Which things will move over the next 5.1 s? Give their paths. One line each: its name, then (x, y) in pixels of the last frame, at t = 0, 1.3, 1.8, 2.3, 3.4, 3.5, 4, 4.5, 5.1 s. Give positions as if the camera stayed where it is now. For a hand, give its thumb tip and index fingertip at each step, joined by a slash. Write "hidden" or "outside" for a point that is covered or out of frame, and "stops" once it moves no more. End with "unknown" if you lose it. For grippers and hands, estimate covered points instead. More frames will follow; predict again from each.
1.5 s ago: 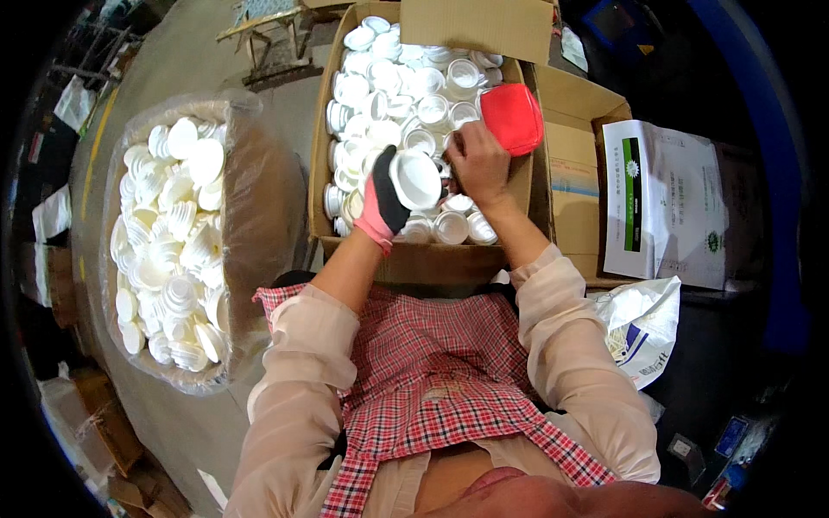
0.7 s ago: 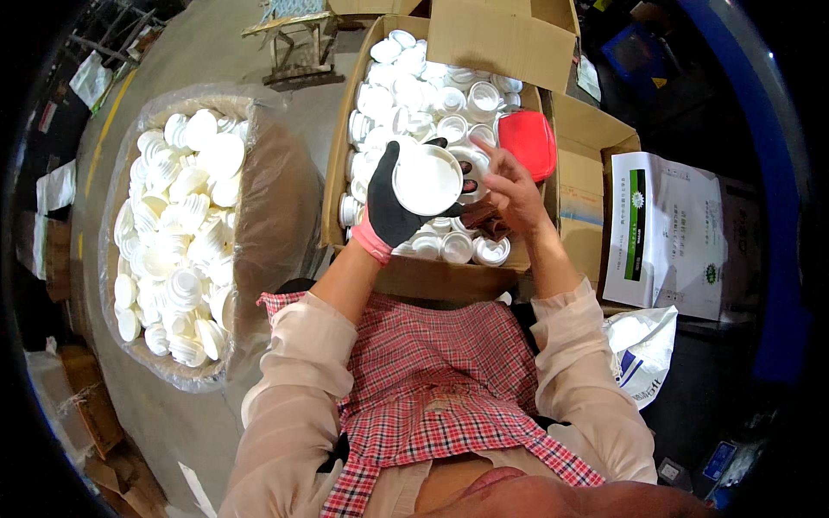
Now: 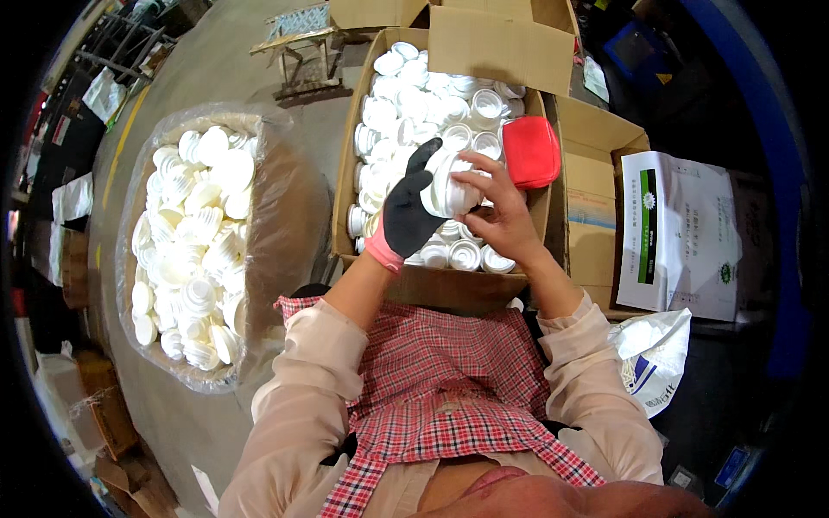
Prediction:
white plastic cap: (438, 184) (458, 198) (402, 162) hidden hidden hidden hidden hidden hidden
white ribbed plastic spout: (459, 184) (471, 195) (403, 158) hidden hidden hidden hidden hidden hidden
white plastic cap: hidden hidden hidden (395, 177) (437, 177) (454, 187) (443, 184) (439, 184) (468, 200)
white ribbed plastic spout: hidden hidden hidden hidden (500, 180) (484, 193) (461, 188) (456, 186) (477, 192)
left hand: (447, 191)/(443, 153) (474, 208)/(465, 163) (371, 181)/(379, 166) (329, 172)/(365, 177) (430, 177)/(447, 155) (442, 189)/(457, 154) (429, 176)/(451, 151) (452, 196)/(445, 151) (468, 220)/(455, 184)
right hand: (459, 223)/(458, 173) (493, 165)/(476, 162) (485, 155)/(476, 155) (410, 206)/(406, 190) (493, 203)/(499, 160) (480, 209)/(489, 164) (459, 221)/(471, 168) (453, 221)/(461, 168) (501, 154)/(482, 175)

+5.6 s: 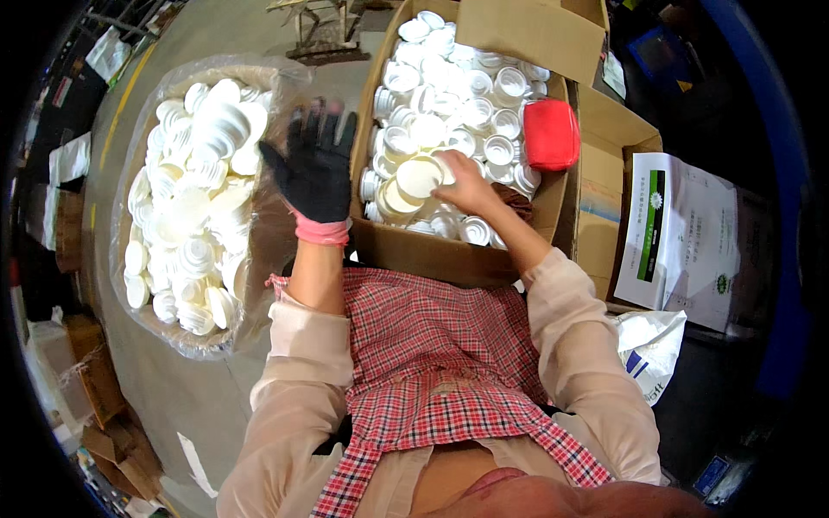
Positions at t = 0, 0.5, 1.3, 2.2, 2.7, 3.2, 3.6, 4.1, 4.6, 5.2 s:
white plastic cap: (418, 177) (406, 149) (466, 153) (479, 152) (475, 154) (497, 164) (278, 152) hidden hidden hidden
white ribbed plastic spout: hidden hidden (501, 160) (495, 161) (490, 159) (501, 158) (282, 143) hidden hidden hidden
white plastic cap: hidden hidden hidden hidden hidden (412, 195) (412, 195) (412, 195) (399, 201) (368, 180)
left hand: (274, 144)/(307, 108) (408, 158)/(394, 136) (436, 129)/(475, 125) (459, 146)/(482, 119) (477, 165)/(478, 119) (482, 187)/(466, 156) (271, 156)/(259, 143) (197, 239)/(185, 218) (196, 196)/(187, 173) (322, 149)/(389, 142)
right hand: (435, 188)/(438, 161) (450, 166)/(450, 163) (506, 193)/(513, 155) (480, 194)/(514, 135) (475, 196)/(508, 137) (535, 127)/(500, 142) (510, 135)/(498, 142) (479, 201)/(483, 203) (430, 213)/(405, 173) (444, 235)/(442, 219)

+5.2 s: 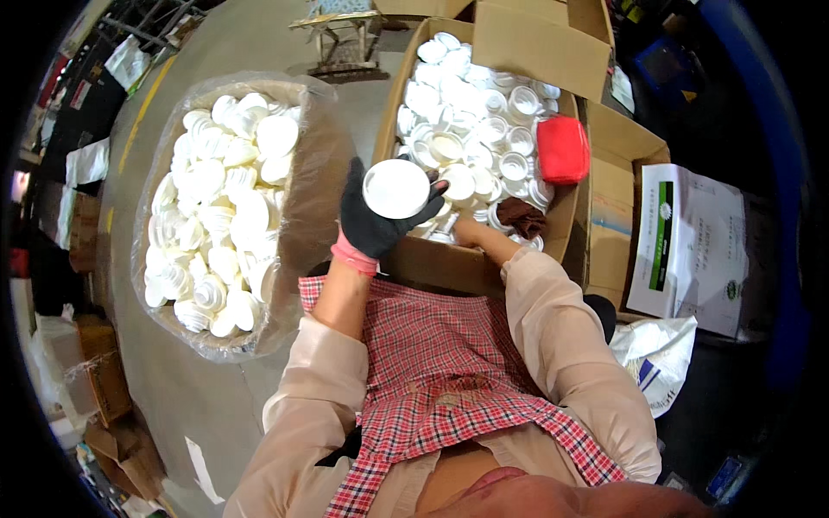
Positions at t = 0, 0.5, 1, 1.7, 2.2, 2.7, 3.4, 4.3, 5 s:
white plastic cap: (395, 189) (458, 153) (498, 164) (489, 159) (521, 180) hidden hidden hidden hidden
white ribbed plastic spout: hidden (533, 159) (508, 173) (498, 168) (522, 176) (241, 137) hidden hidden hidden
white plastic cap: hidden hidden hidden hidden (452, 186) (452, 186) (393, 141) (485, 177) (483, 170)
left hand: (350, 161)/(413, 155) (480, 169)/(467, 134) (493, 169)/(493, 138) (497, 179)/(490, 131) (504, 204)/(495, 172) (306, 151)/(339, 120) (345, 128)/(412, 120) (504, 195)/(493, 149) (509, 195)/(502, 149)
right hand: (460, 248)/(458, 233) (547, 184)/(541, 137) (516, 206)/(508, 171) (504, 202)/(497, 165) (553, 146)/(529, 161) (447, 206)/(450, 195) (429, 237)/(446, 223) (507, 213)/(509, 162) (503, 204)/(508, 155)

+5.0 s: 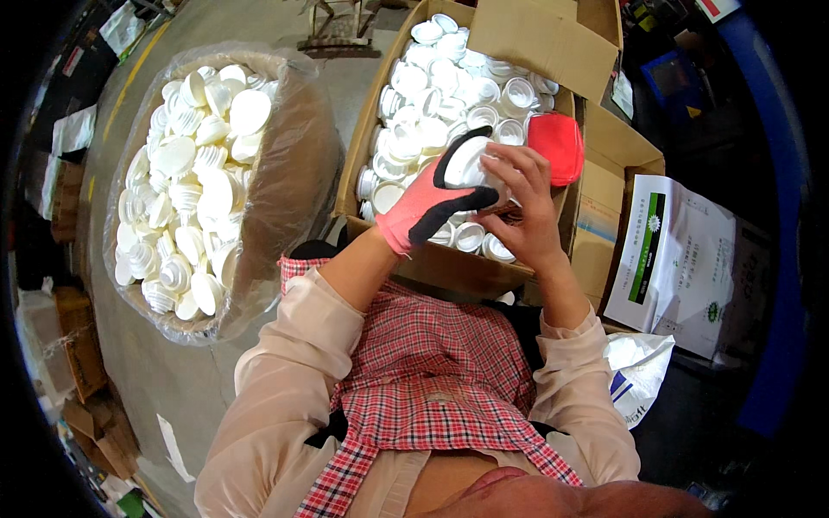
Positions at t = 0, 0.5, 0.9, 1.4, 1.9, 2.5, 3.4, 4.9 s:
white plastic cap: (468, 166) (493, 183) (444, 157) hidden hidden hidden hidden hidden
white ribbed plastic spout: (482, 168) (503, 176) (444, 154) (175, 117) hidden hidden hidden hidden
white plastic cap: hidden hidden hidden hidden (371, 152) (396, 142) (460, 163) (451, 156)
white ribbed plastic spout: hidden hidden hidden hidden hidden (485, 143) (478, 167) (469, 163)
left hand: (493, 198)/(492, 145) (488, 202)/(472, 166) (414, 148)/(445, 142) (213, 146)/(246, 100) (315, 127)/(378, 129) (419, 165)/(413, 122) (475, 184)/(473, 129) (465, 182)/(461, 127)
right hand: (485, 208)/(497, 154) (538, 145)/(507, 163) (519, 134)/(487, 126) (412, 193)/(417, 167) (415, 165)/(425, 137) (502, 175)/(499, 130) (481, 205)/(475, 164) (469, 203)/(477, 151)

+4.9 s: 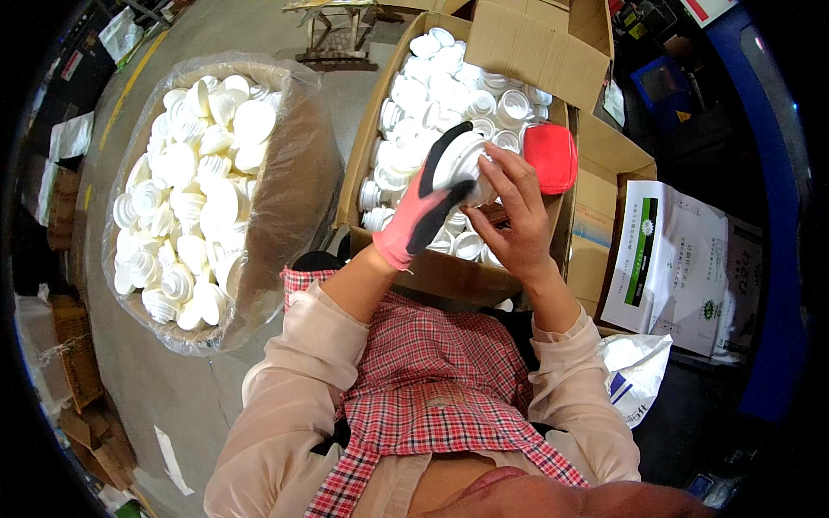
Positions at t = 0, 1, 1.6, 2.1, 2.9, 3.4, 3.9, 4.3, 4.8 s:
white plastic cap: (457, 166) (366, 114) hidden hidden hidden hidden hidden hidden hidden
white ribbed plastic spout: (474, 172) (366, 109) hidden hidden hidden hidden hidden hidden hidden
white plastic cap: hidden (442, 187) (407, 167) (429, 157) (464, 172) (464, 176) (465, 177) (488, 193) (461, 172)
white ribbed plastic spout: hidden hidden hidden hidden (522, 186) (487, 184) (485, 182) (503, 187) (467, 172)
left hand: (470, 190)/(465, 138) (339, 147)/(367, 121) (356, 143)/(398, 151) (455, 193)/(439, 137) (445, 168)/(477, 132) (469, 179)/(475, 146) (482, 193)/(477, 143) (495, 217)/(479, 174) (432, 150)/(465, 155)
right hand: (473, 210)/(483, 160) (506, 158)/(498, 153) (442, 182)/(449, 144) (485, 207)/(489, 197) (508, 217)/(530, 159) (480, 217)/(497, 168) (477, 217)/(490, 166) (532, 165)/(510, 168) (500, 183)/(488, 146)

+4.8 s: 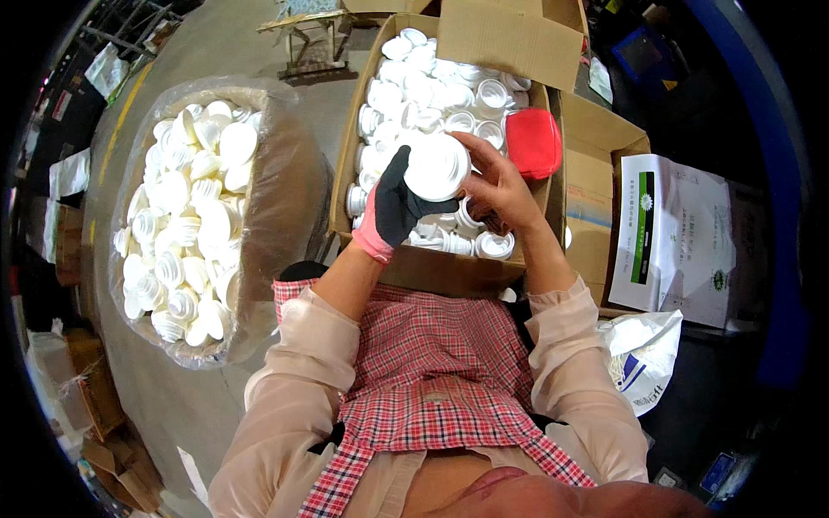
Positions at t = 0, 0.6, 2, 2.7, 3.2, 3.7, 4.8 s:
white plastic cap: (435, 167) (428, 183) hidden hidden hidden hidden hidden
white ribbed plastic spout: (438, 166) (430, 182) hidden hidden hidden hidden hidden
white plastic cap: hidden hidden hidden (387, 172) (383, 171) (384, 161) (451, 175)
white ribbed plastic spout: hidden hidden hidden hidden hidden (413, 207) (467, 178)
left hand: (401, 149)/(437, 149) (408, 167)/(426, 159) (292, 159)/(302, 147) (308, 149)/(318, 140) (325, 145)/(337, 139) (361, 142)/(376, 126) (465, 193)/(459, 140)
right hand: (469, 172)/(457, 137) (424, 232)/(440, 150) (391, 171)/(401, 153) (400, 211)/(397, 194) (414, 196)/(406, 186) (429, 211)/(399, 188) (473, 211)/(475, 162)

